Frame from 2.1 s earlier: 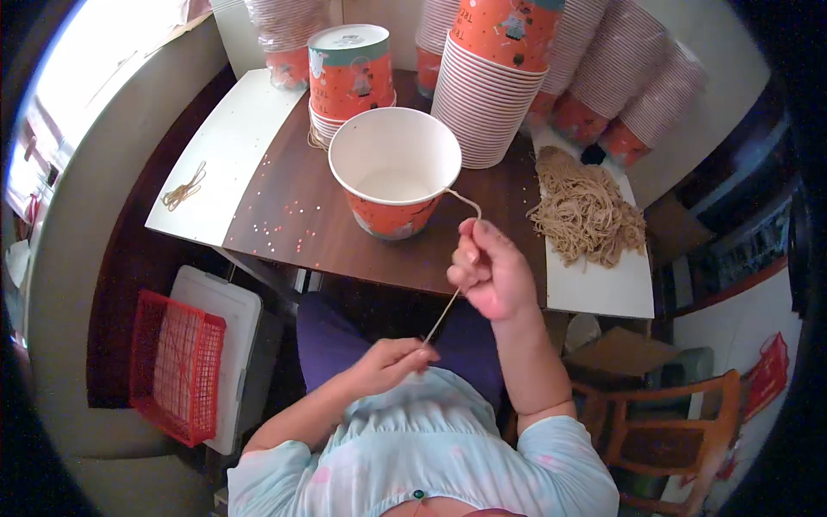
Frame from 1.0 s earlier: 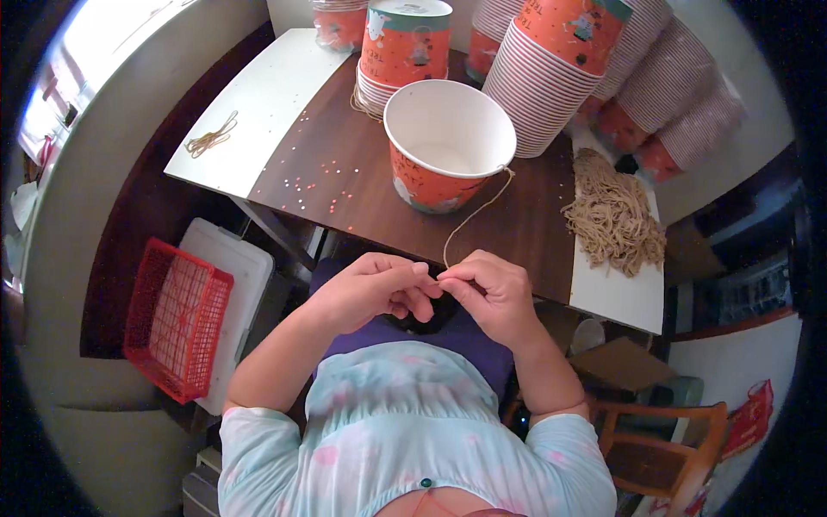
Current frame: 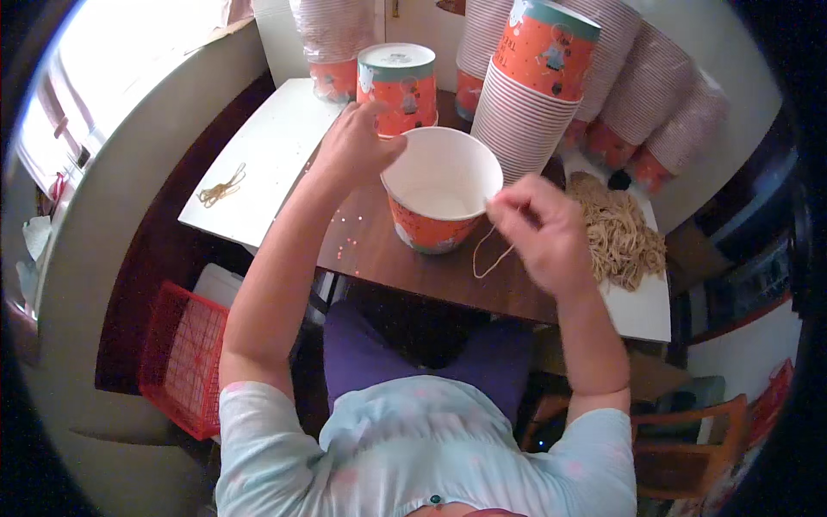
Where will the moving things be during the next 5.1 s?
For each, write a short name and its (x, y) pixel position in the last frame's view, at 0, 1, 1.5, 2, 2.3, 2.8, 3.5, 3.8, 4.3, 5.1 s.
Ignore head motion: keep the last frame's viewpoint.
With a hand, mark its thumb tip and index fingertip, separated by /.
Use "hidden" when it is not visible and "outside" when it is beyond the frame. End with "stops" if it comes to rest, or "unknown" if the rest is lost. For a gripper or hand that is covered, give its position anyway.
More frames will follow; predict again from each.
orange paper bucket: (439, 191) (480, 241) (480, 241) (480, 240) (485, 241) (506, 218) (506, 241) (502, 237) (497, 238) (421, 216)
piece of tan twine: (479, 275) (548, 227) (547, 227) (546, 228) (548, 227) (454, 261) (474, 231) (464, 247) (486, 265) (421, 260)
left hand: (395, 143)/(387, 124) (415, 245)/(416, 231) (415, 248)/(417, 233) (417, 247)/(419, 232) (420, 247)/(418, 243) (425, 283)/(427, 286) (468, 266)/(475, 262) (462, 263)/(466, 264) (442, 287)/(443, 277) (435, 285)/(430, 281)
right hand: (494, 211)/(496, 209) (449, 238)/(446, 237) (443, 237)/(438, 237) (442, 239)/(438, 239) (441, 240)/(439, 241) (502, 265)/(498, 237) (478, 236)/(473, 223) (488, 273)/(487, 263) (476, 308)/(484, 310) (451, 277)/(439, 275)

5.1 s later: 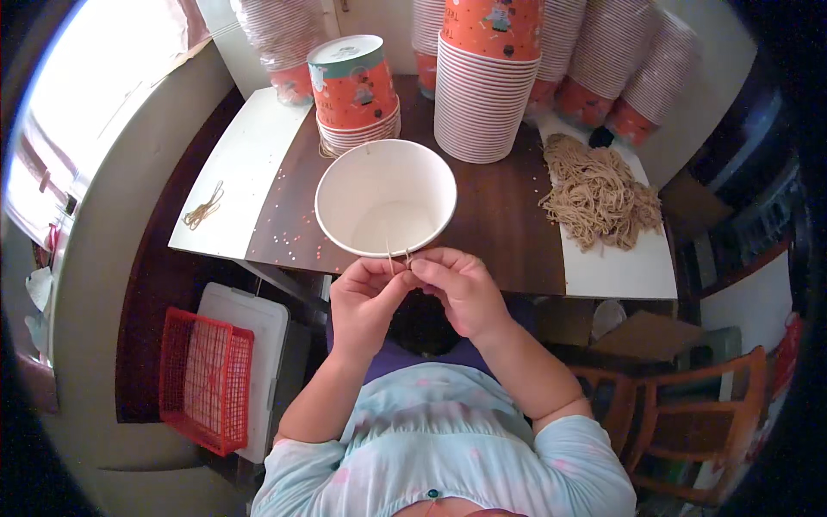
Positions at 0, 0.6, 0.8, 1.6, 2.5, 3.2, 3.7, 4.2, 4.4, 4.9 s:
orange paper bucket: (386, 203) (380, 203) (380, 203) (384, 201) (375, 199) (368, 200) stops
piece of tan twine: (389, 248) (381, 220) (384, 220) (386, 223) (379, 217) (372, 220) stops
left hand: (406, 272)/(401, 268) (402, 274)/(398, 266) (402, 274)/(398, 265) (395, 273)/(396, 266) (392, 276)/(390, 270) (387, 278)/(382, 272) (380, 275)/(377, 271) unknown
right hand: (423, 261)/(410, 260) (419, 257)/(412, 259) (423, 256)/(413, 259) (413, 260)/(403, 263) (409, 256)/(400, 258) (401, 267)/(387, 263) (401, 262)/(391, 262) (400, 255)/(395, 255) (398, 262)/(396, 258) (402, 261)/(409, 259)

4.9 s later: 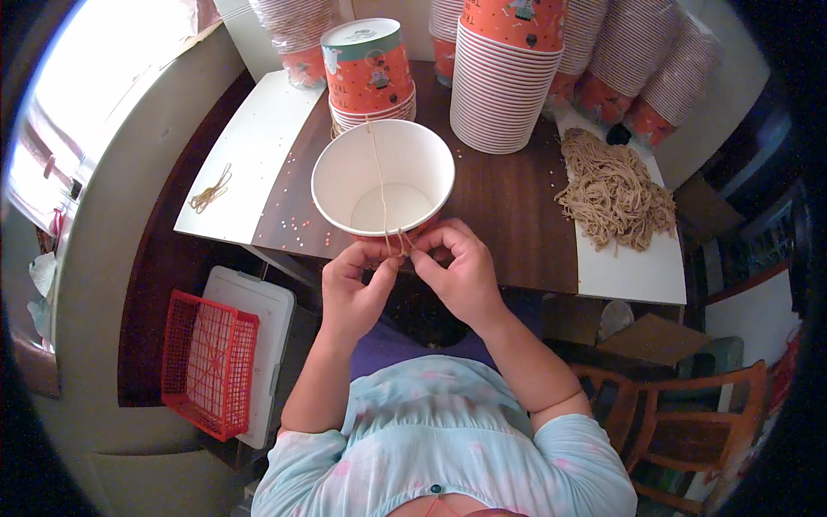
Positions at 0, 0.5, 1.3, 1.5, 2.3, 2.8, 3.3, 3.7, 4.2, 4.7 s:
orange paper bucket: (382, 184) (384, 183) (382, 186) (383, 188) (377, 196) (367, 192) (290, 140) (329, 13) (365, 65) (373, 62)
orange paper bucket: (513, 19) (513, 19) (513, 19) (513, 19) (513, 19) (513, 19) (513, 19) (513, 19) (513, 19) outside
piece of tan twine: (384, 204) (383, 204) (382, 204) (378, 208) (339, 185) (345, 181) hidden hidden hidden hidden
left hand: (394, 259)/(396, 252) (395, 253)/(395, 251) (392, 260)/(395, 261) (390, 265)/(386, 262) (315, 207)/(324, 226) (338, 236)/(341, 245) (267, 205)/(269, 165) (329, 64)/(270, 26) (365, 121)/(320, 91) (439, 223)/(420, 182)
right hand: (415, 252)/(422, 250) (418, 252)/(424, 251) (420, 245)/(430, 232) (414, 268)/(419, 242) (408, 240)/(407, 237) (413, 156)/(424, 104) (417, 156)/(389, 96) (357, 37)/outside (450, 15)/(468, 2) outside

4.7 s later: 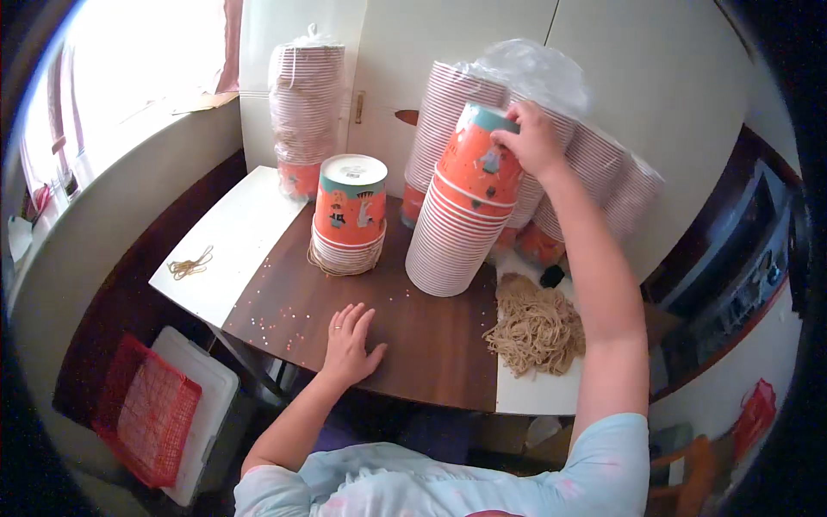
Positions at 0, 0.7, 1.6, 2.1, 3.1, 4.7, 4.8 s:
orange paper bucket: (481, 155) (443, 278) (403, 338) (412, 336) stops
left hand: (382, 347)/(371, 311) (390, 335)/(371, 302) (355, 323)/(343, 299) (352, 343)/(347, 317) (346, 341)/(345, 318) (434, 298)/(434, 293) (427, 286)/(429, 279)
right hand: (497, 134)/(513, 119) (514, 304)/(500, 300) (502, 319)/(500, 315) (508, 322)/(500, 315) (503, 314)/(503, 312) (451, 297)/(458, 290) (444, 286)/(450, 278)

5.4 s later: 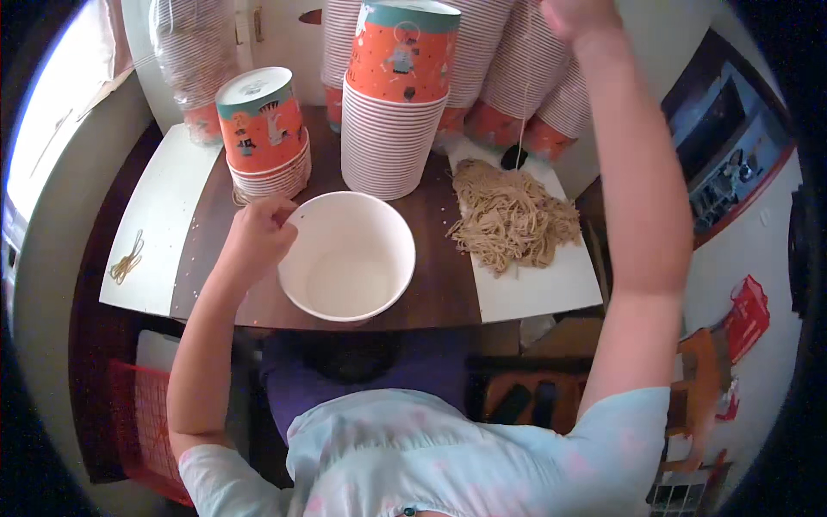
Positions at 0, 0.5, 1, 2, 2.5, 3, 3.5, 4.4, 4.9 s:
orange paper bucket: (346, 257) (373, 264) (373, 271) (374, 270) (379, 256) (375, 238) (392, 238) (368, 235) (370, 232)
piece of tan twine: (525, 103) (479, 156) (421, 225) (418, 224) (313, 253) (322, 267) (346, 294) (360, 305) (356, 303)
left hand: (285, 226)/(286, 210) (303, 250)/(309, 239) (296, 257)/(302, 250) (297, 257)/(304, 249) (307, 262)/(310, 262) (307, 282)/(316, 284) (335, 312)/(340, 312) (349, 321)/(357, 293) (358, 310)/(353, 304)
right hand: outside (473, 39)/(484, 41) (330, 251)/(333, 249) (323, 247)/(328, 253) (319, 253)/(324, 256) (392, 259)/(385, 248) (356, 332)/(354, 322) (361, 325)/(363, 314) (371, 307)/(372, 299)

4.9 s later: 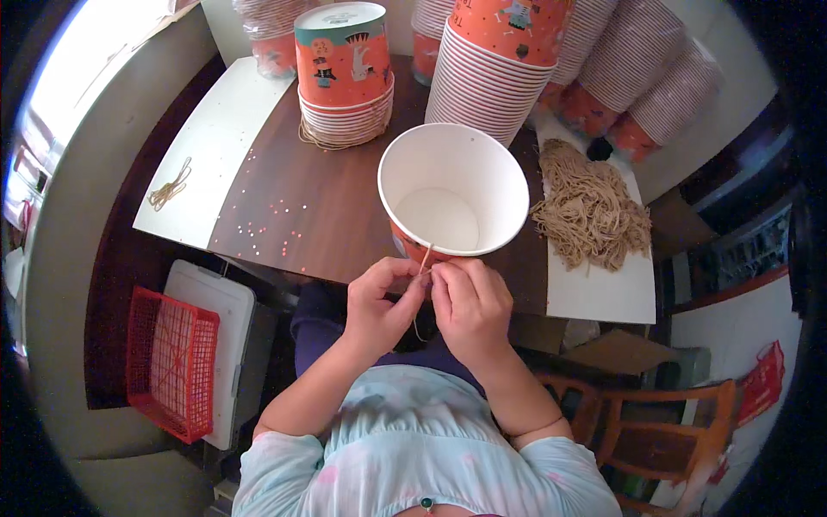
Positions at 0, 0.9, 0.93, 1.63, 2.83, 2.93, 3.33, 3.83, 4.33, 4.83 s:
orange paper bucket: (451, 194) (434, 188) (432, 188) (413, 186) (406, 186) (404, 183) (395, 181) stops
piece of tan twine: (423, 269) (407, 253) stops
left hand: (423, 277)/(418, 269) (398, 266)/(404, 270) (397, 266)/(405, 271) (397, 266)/(400, 269) stops
right hand: (439, 277)/(443, 268) (417, 269)/(416, 253) (415, 270)/(413, 254) (421, 257)/(412, 249) (402, 265)/(396, 260) (408, 259)/(400, 257) (416, 253)/(405, 252) (413, 256)/(405, 257) (419, 249)/(406, 253) (412, 256)/(402, 256)

